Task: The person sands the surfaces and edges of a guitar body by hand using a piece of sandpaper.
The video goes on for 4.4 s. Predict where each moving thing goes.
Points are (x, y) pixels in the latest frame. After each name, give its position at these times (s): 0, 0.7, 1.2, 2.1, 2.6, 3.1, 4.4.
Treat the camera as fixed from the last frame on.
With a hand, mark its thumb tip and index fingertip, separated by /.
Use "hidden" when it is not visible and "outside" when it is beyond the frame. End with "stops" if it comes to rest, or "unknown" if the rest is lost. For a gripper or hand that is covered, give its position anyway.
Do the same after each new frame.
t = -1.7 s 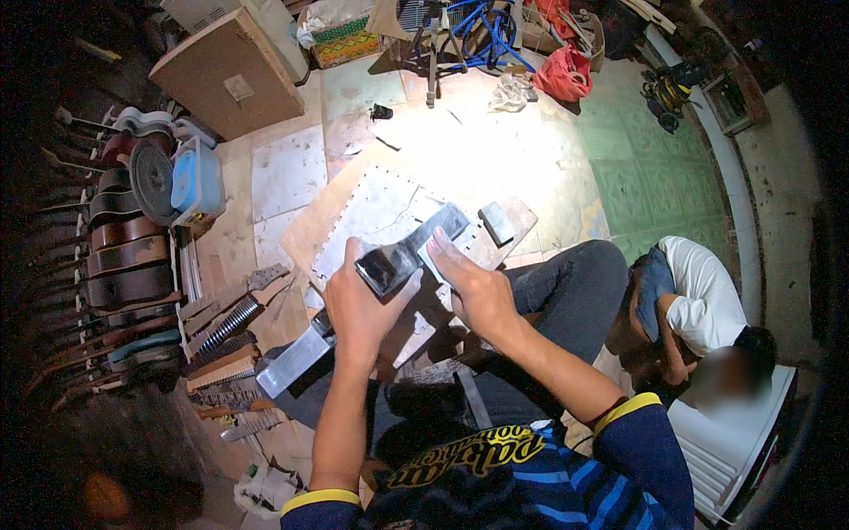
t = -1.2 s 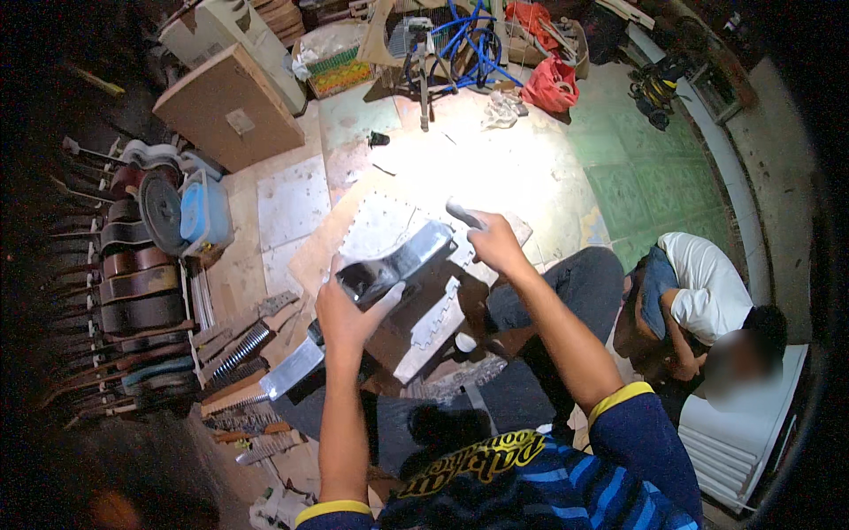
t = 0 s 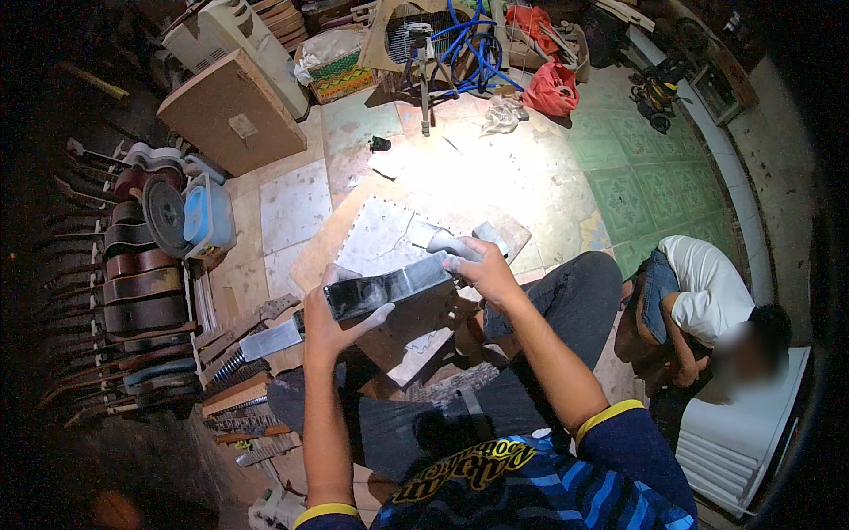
black guitar body: (371, 294) (367, 296) (372, 292) (343, 289) (351, 279) (351, 283) (359, 293)
folded piece of sandpaper: (452, 244) (461, 268) (480, 263) (420, 282) (436, 277) (438, 280) (466, 300)
left hand: (386, 307)/(352, 278) (373, 302)/(351, 279) (380, 303)/(355, 271) (404, 311)/(400, 269) (406, 284)/(406, 273) (414, 285)/(414, 277) (430, 284)/(429, 283)
right hand: (444, 264)/(436, 248) (455, 273)/(448, 262) (472, 269)/(474, 257) (408, 292)/(426, 274) (419, 286)/(438, 275) (424, 288)/(437, 276) (457, 297)/(467, 291)

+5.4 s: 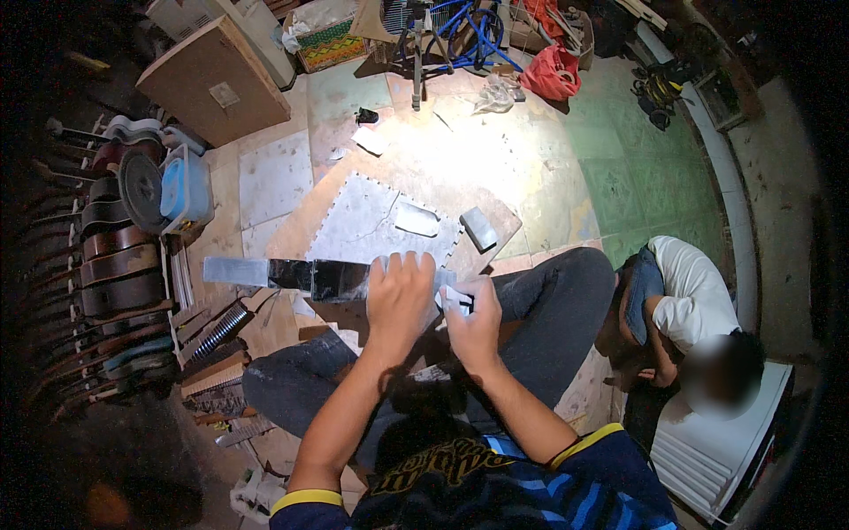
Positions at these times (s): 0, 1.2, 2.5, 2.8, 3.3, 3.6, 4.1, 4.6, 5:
black guitar body: (342, 280) (340, 271) (334, 269) (325, 262) (317, 263) stops
folded piece of sandpaper: (455, 299) (454, 273) (443, 265) (427, 271) (422, 268) (421, 271) (420, 271) stops
left hand: (418, 273)/(418, 273) (415, 269)/(414, 269) (406, 263)/(403, 253) (390, 257)/(391, 251) (385, 254)/(385, 250) (383, 257)/(385, 253) (383, 258)/(384, 251) stops
right hand: (448, 291)/(457, 286) (445, 272)/(456, 266) (431, 264)/(447, 258) (423, 273)/(439, 266) (416, 269)/(430, 263) stops

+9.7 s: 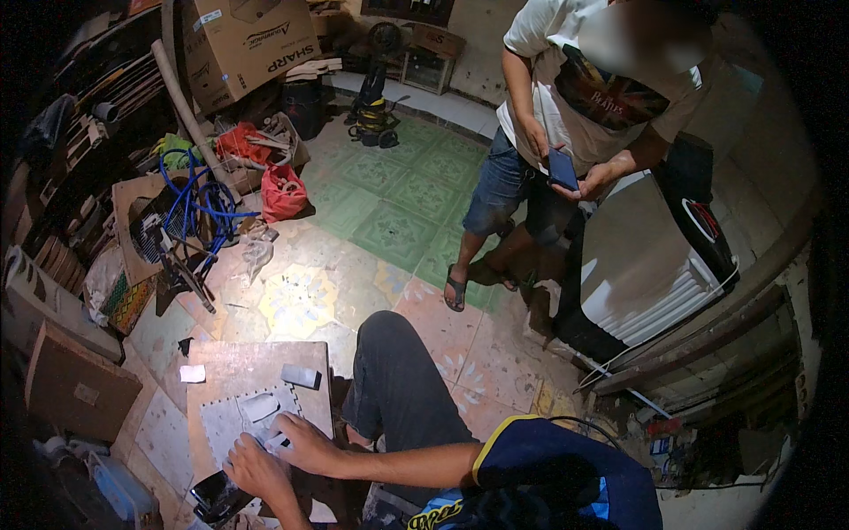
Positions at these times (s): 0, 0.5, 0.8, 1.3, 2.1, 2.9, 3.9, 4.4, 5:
black guitar body: (220, 490) (222, 491) (216, 490) (212, 482) (211, 487) (228, 486) (217, 480) (221, 488) (245, 489)
folded piece of sandpaper: (276, 441) (276, 441) (269, 438) (268, 432) (265, 431) (273, 422) (291, 441) (292, 442) (306, 388)
left hand: (261, 450)/(251, 446) (263, 453)/(252, 448) (253, 453)/(247, 452) (258, 446)/(251, 445) (254, 447)/(246, 446) (255, 446)/(254, 447) (259, 431)/(254, 443) (250, 460)/(234, 453) (267, 478)/(225, 472)
right hand: (276, 447)/(277, 431) (275, 446)/(274, 430) (268, 444)/(266, 428) (267, 437)/(270, 425) (260, 437)/(266, 425) (262, 432)/(271, 423) (290, 467)/(280, 434) (293, 464)/(273, 436) (299, 405)/(299, 395)

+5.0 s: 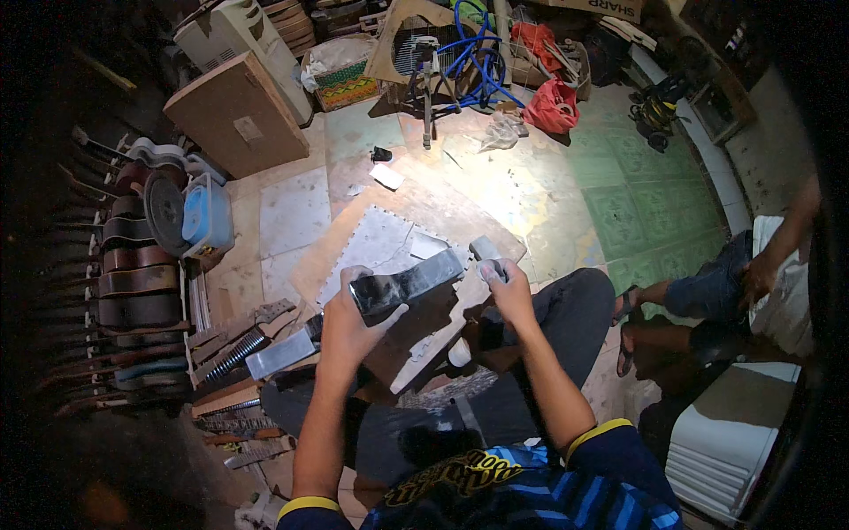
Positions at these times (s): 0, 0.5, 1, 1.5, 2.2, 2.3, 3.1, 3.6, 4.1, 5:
black guitar body: (371, 302) (413, 306) (414, 304) (417, 304) (409, 314) (405, 315) (408, 315) (405, 315) (396, 337) (399, 346)
folded piece of sandpaper: (492, 270) (486, 271) (486, 280) (487, 285) (487, 277) (476, 294) (492, 279) (488, 279) (494, 283) (486, 294)
left hand: (402, 310)/(369, 275) (447, 309)/(411, 289) (458, 315)/(421, 293) (464, 316)/(428, 296) (453, 320)/(413, 302) (452, 322)/(412, 304) (452, 327)/(418, 297) (450, 330)/(418, 300) (450, 345)/(441, 320) (458, 350)/(456, 323)
right hand: (474, 277)/(479, 270) (468, 270)/(479, 275) (468, 276)/(479, 288) (472, 278)/(483, 287) (468, 275)/(479, 287) (466, 281)/(477, 292) (475, 267)/(484, 280) (469, 271)/(480, 282) (478, 277)/(492, 281) (479, 286)/(495, 285)

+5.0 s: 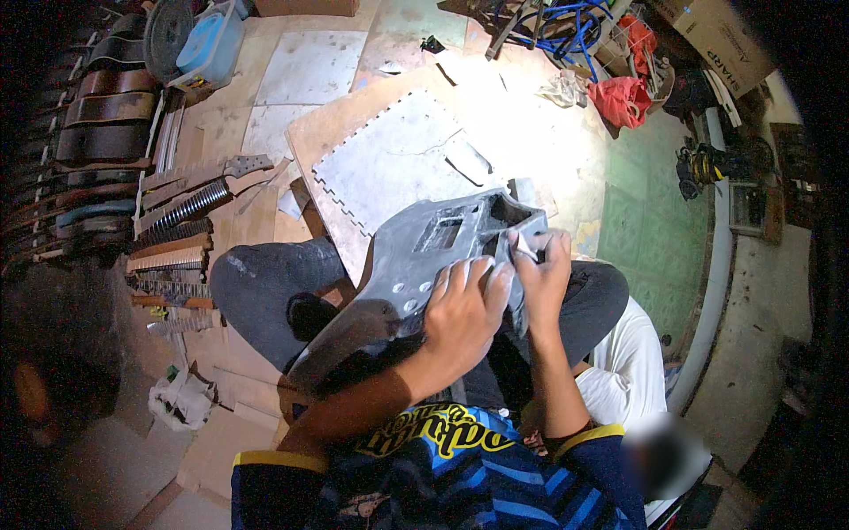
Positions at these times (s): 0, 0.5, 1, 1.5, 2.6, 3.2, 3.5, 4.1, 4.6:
black guitar body: (418, 265) (418, 267) (422, 259) (429, 255) (449, 248) (447, 248) (445, 251) (440, 248) (421, 218)
folded piece of sandpaper: (528, 246) (526, 262) (527, 259) (523, 257) (535, 232) (535, 235) (507, 254) (496, 248) (466, 226)
left hand: (484, 298)/(500, 270) (491, 300)/(501, 276) (483, 289)/(496, 256) (478, 283)/(480, 254) (487, 277)/(461, 245) (478, 283)/(456, 248) (480, 286)/(463, 254) (476, 288)/(441, 251) (459, 230)/(422, 184)
right hand: (525, 234)/(541, 243) (520, 241)/(532, 251) (525, 232)/(533, 248) (524, 229)/(527, 243) (524, 211)/(522, 226) (513, 223)/(519, 241) (492, 239)/(508, 255) (493, 226)/(509, 238) (462, 258)/(471, 200)

